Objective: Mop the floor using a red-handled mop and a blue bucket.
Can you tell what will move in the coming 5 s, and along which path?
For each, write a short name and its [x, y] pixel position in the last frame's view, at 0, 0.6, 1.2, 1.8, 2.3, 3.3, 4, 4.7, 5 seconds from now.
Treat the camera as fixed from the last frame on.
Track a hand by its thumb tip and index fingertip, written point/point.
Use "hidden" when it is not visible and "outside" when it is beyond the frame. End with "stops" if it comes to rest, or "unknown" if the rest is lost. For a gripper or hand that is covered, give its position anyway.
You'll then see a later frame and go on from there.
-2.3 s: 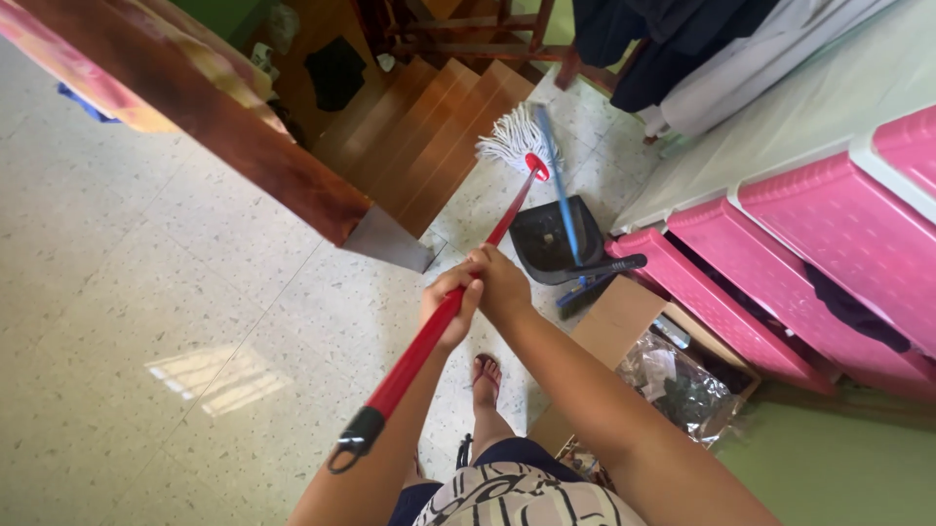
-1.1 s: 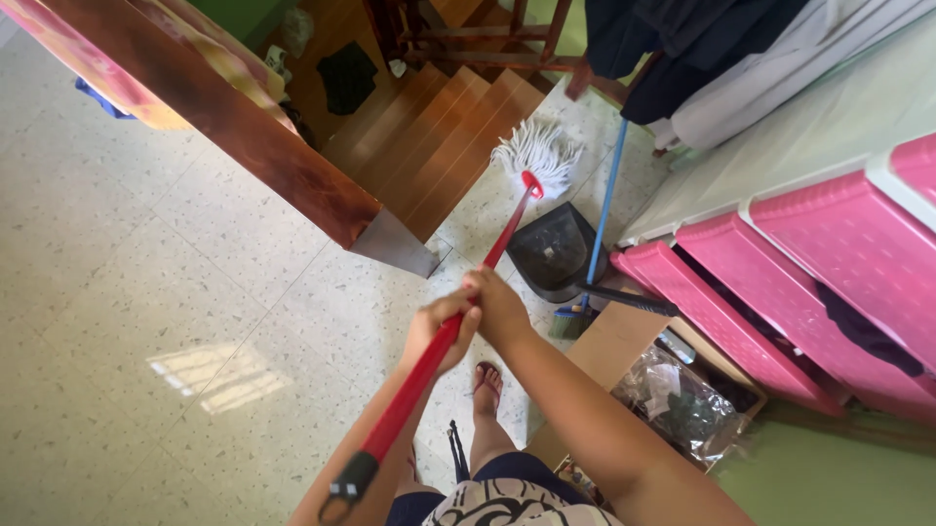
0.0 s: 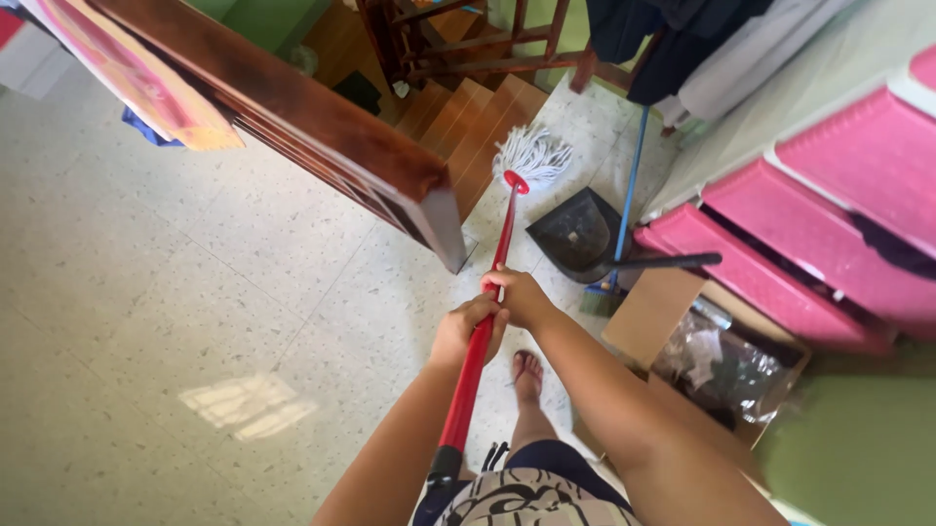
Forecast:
red-handled string mop: [499, 263] [433, 353] [518, 210] [447, 141] [453, 151] [443, 144] [429, 215] [445, 137] [446, 147]
left hand: [504, 312]/[498, 310] [430, 370]/[427, 364] [517, 209]/[504, 213] [412, 93]/[405, 96] [470, 144]/[460, 141] [472, 148]/[452, 110] [451, 235]/[390, 189] [434, 105]/[426, 110] [433, 129]/[429, 122]
right hand: [484, 296]/[487, 289] [459, 362]/[463, 324] [544, 268]/[540, 239] [459, 169]/[448, 131] [454, 171]/[448, 163] [441, 185]/[447, 142] [525, 245]/[554, 194] [535, 248]/[544, 209] [492, 225]/[500, 180]

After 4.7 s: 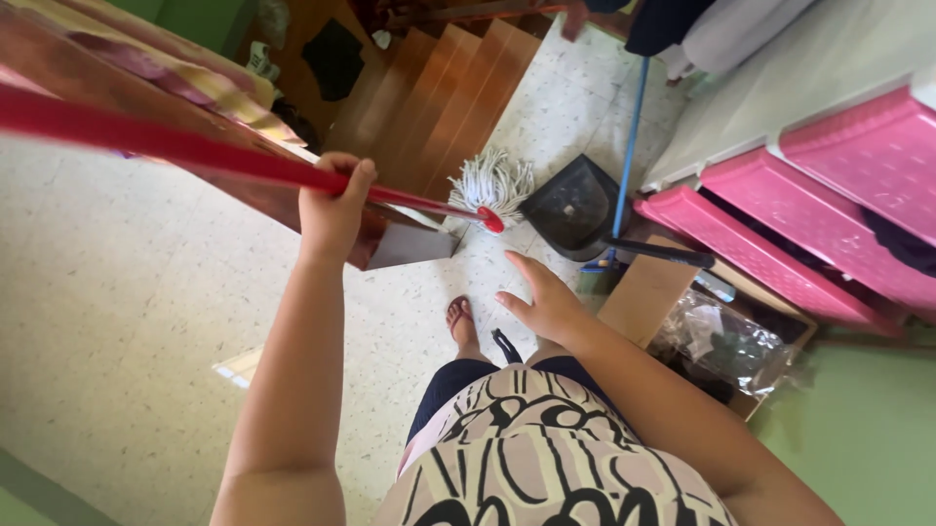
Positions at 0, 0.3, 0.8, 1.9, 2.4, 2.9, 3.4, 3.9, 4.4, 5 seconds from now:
red-handled string mop: [388, 196] [399, 206] [408, 199] [412, 234] [402, 250] [451, 262] [397, 295] [271, 263] [237, 235] [262, 191]
left hand: [370, 165]/[363, 168] [373, 190]/[368, 182] [401, 203]/[389, 181] [414, 229]/[386, 195] [382, 237]/[384, 252] [439, 306]/[432, 301] [366, 362]/[363, 356] [128, 317]/[137, 325] [70, 291]/[27, 240] [188, 235]/[164, 198]
right hand: [498, 298]/[508, 250] [449, 282]/[455, 231] [403, 232]/[373, 190] [411, 246]/[393, 198] [403, 274]/[404, 216] [438, 303]/[428, 283] [393, 344]/[383, 335] [190, 329]/[218, 323] [114, 290]/[118, 269] [231, 270]/[246, 244]

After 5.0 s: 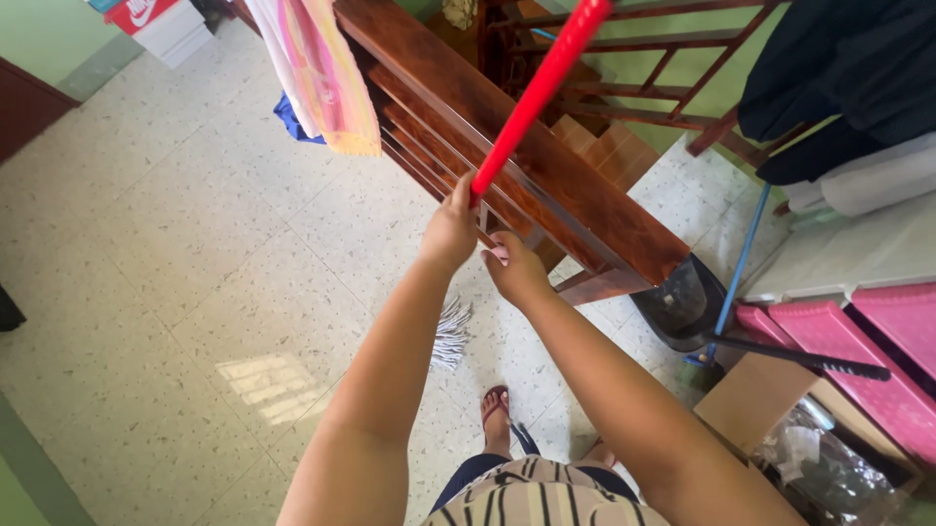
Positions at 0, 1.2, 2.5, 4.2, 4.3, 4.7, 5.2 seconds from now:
red-handled string mop: [474, 197] [491, 192] [407, 283] stops
blue-handled broom: [740, 266] [740, 266] [740, 266] [679, 235] [685, 223] [742, 200] [865, 299]
black long-handled dustpan: [684, 308] [684, 308] [684, 308] [661, 276] [667, 271] [685, 269] [709, 283]
left hand: [475, 210]/[474, 173] [517, 183]/[486, 142] [840, 383]/[853, 347] [707, 325]/[706, 323] [727, 319]/[725, 313] [788, 320]/[802, 305] [885, 333]/[893, 320]
right hand: [484, 254]/[496, 235] [519, 190]/[547, 161] [836, 374]/[864, 361] [671, 263]/[676, 268] [679, 262]/[683, 267] [736, 265]/[740, 266] [836, 343]/[844, 348]

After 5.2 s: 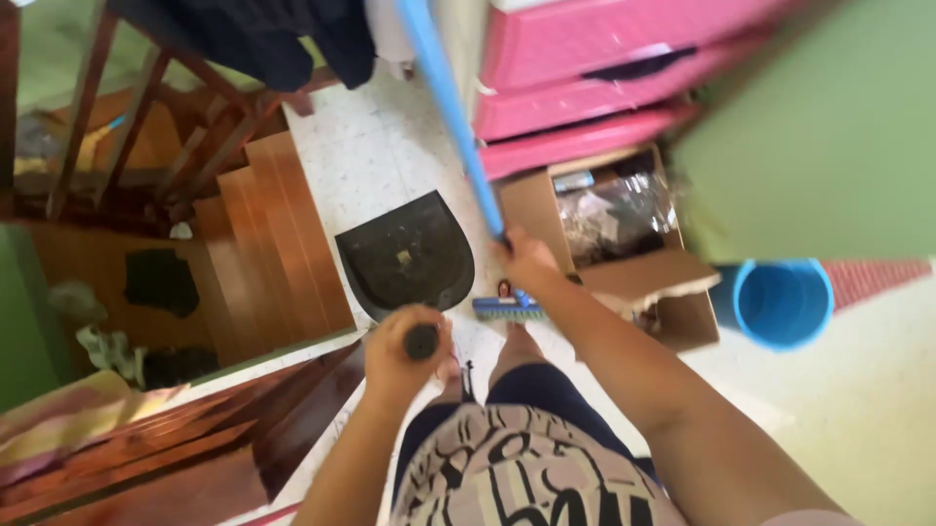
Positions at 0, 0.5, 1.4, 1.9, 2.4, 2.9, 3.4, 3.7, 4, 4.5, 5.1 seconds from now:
blue-handled broom: [475, 175] [718, 267] [920, 245] outside [876, 190] [831, 191] [801, 172] [798, 184] stops
black long-handled dustpan: [407, 263] [475, 274] [633, 261] [680, 251] [663, 208] [636, 193] [618, 195] [616, 197] [613, 204] stops
left hand: [448, 325]/[436, 320] [548, 334]/[525, 329] [770, 295]/[775, 261] [866, 205]/[851, 172] [824, 179]/[820, 154] [814, 172]/[815, 146] [770, 168]/[764, 150] [781, 179]/[778, 156] [781, 192]/[780, 169] [671, 252]/[659, 222] [363, 481]/[319, 470]
right hand: [491, 244]/[502, 233] [651, 284]/[659, 274] [872, 240]/[867, 243] [924, 203]/[932, 209] [856, 178]/[851, 187] [817, 180]/[812, 183] [814, 185]/[821, 173] [796, 208]/[802, 198] [769, 238]/[776, 224] [671, 239]/[669, 217] [383, 413]/[359, 383]

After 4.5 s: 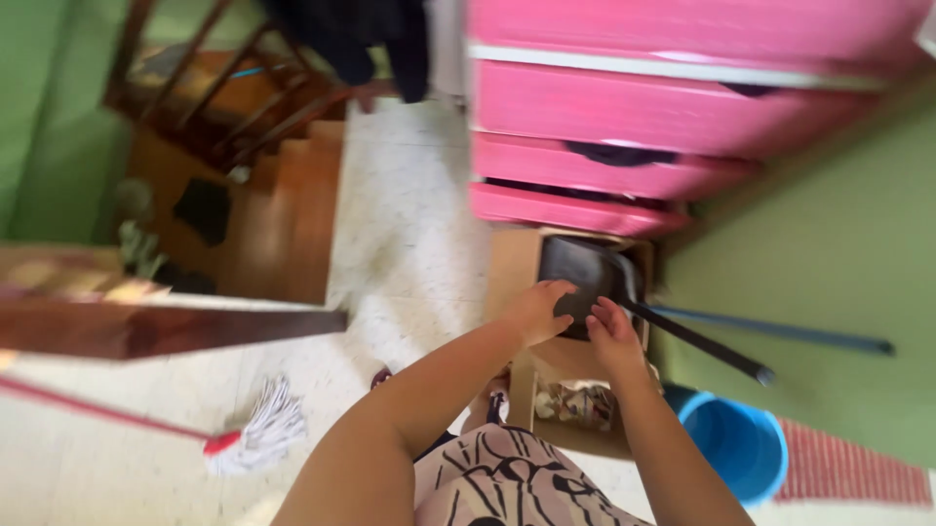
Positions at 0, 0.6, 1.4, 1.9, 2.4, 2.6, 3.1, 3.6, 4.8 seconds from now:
red-handled string mop: [73, 405] [73, 405] [41, 305] [209, 449] outside outside [444, 521] [381, 439] [355, 194]
left hand: [568, 320]/[569, 288] [172, 375]/[140, 348] outside [148, 496]/[133, 488] outside outside outside outside [338, 225]/[338, 210]
right hand: [591, 317]/[600, 299] [233, 338]/[230, 305] outside [65, 515]/[83, 509] outside outside outside outside [278, 222]/[292, 203]

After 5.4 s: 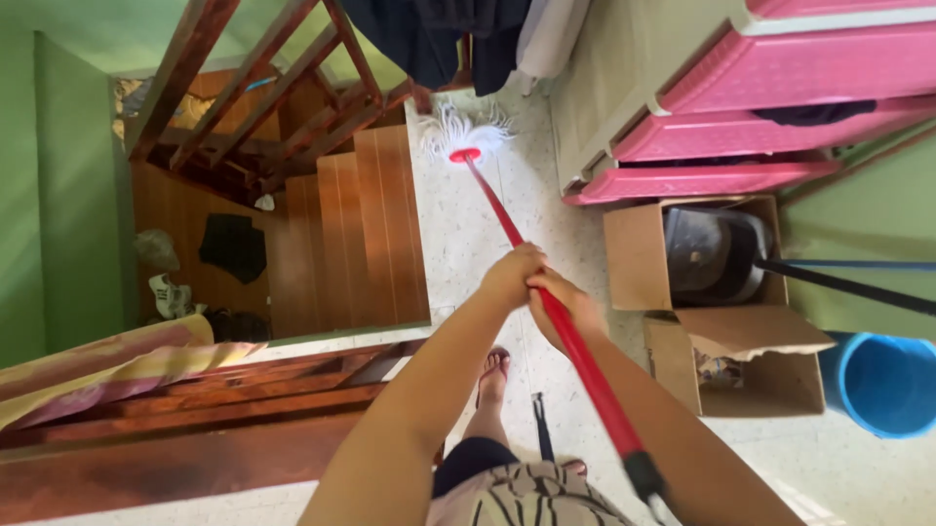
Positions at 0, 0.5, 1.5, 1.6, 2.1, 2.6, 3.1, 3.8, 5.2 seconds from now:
red-handled string mop: [524, 251] [556, 284] [617, 339] [628, 366] [619, 363] [562, 205] [612, 309] [578, 213] [642, 419]
left hand: [544, 281]/[546, 269] [574, 309]/[579, 304] [631, 372]/[639, 359] [645, 406]/[658, 391] [638, 413]/[655, 401] [575, 236]/[576, 227] [624, 343]/[631, 333] [585, 237]/[588, 227] [661, 451]/[663, 442]
right hand: [531, 294]/[531, 282] [582, 324]/[578, 314] [668, 403]/[665, 387] [686, 435]/[678, 423] [681, 434]/[672, 424] [585, 246]/[587, 235] [651, 375]/[649, 363] [595, 248]/[596, 237] [693, 501]/[689, 488]

